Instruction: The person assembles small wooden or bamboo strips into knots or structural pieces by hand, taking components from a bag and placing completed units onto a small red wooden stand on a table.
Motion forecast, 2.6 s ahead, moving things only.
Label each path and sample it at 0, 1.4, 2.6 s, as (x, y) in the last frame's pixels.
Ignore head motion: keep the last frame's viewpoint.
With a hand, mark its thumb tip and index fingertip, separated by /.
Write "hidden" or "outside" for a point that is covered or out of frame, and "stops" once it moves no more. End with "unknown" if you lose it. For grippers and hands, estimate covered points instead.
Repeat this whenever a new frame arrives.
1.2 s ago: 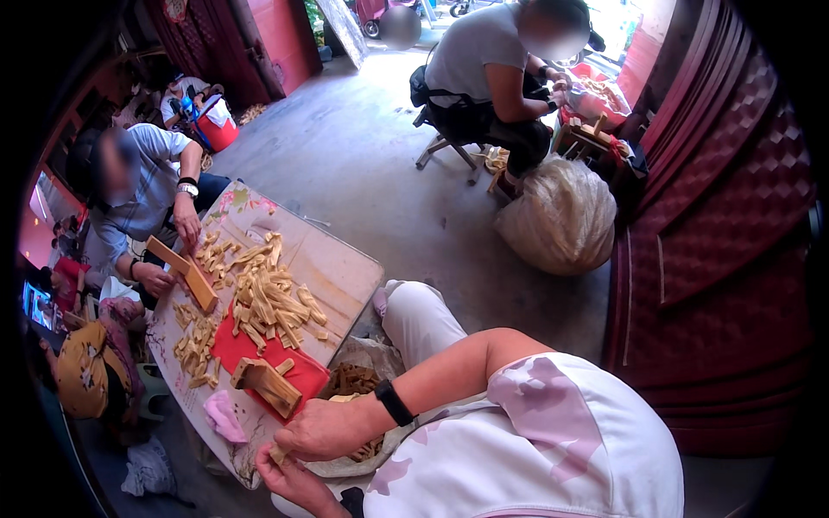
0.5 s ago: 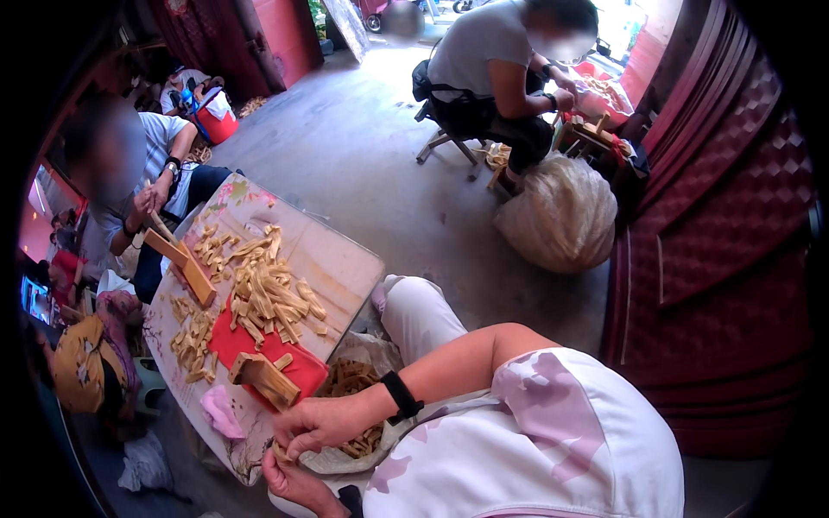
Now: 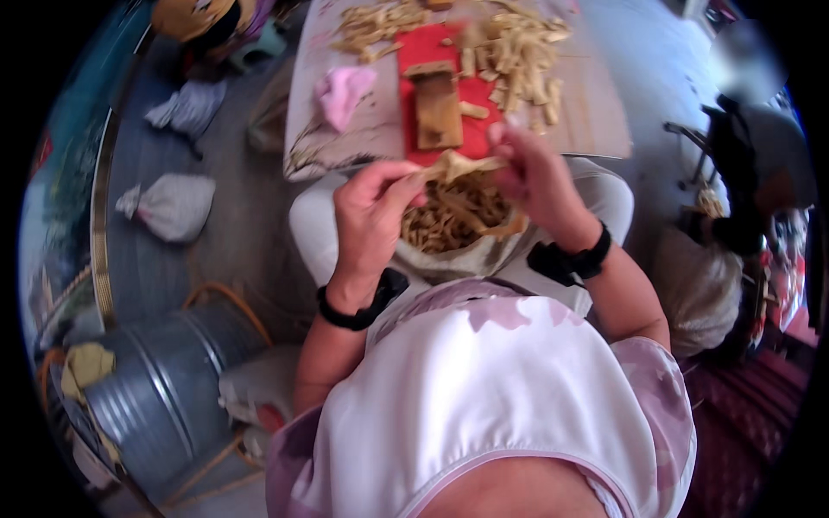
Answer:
pale yellow strip: (453, 166) (420, 197) (430, 143)
left hand: (411, 174)/(416, 165) (411, 185)/(411, 183) (416, 141)/(410, 136)
right hand: (494, 127)/(490, 144) (429, 200)/(433, 194) (459, 127)/(475, 131)

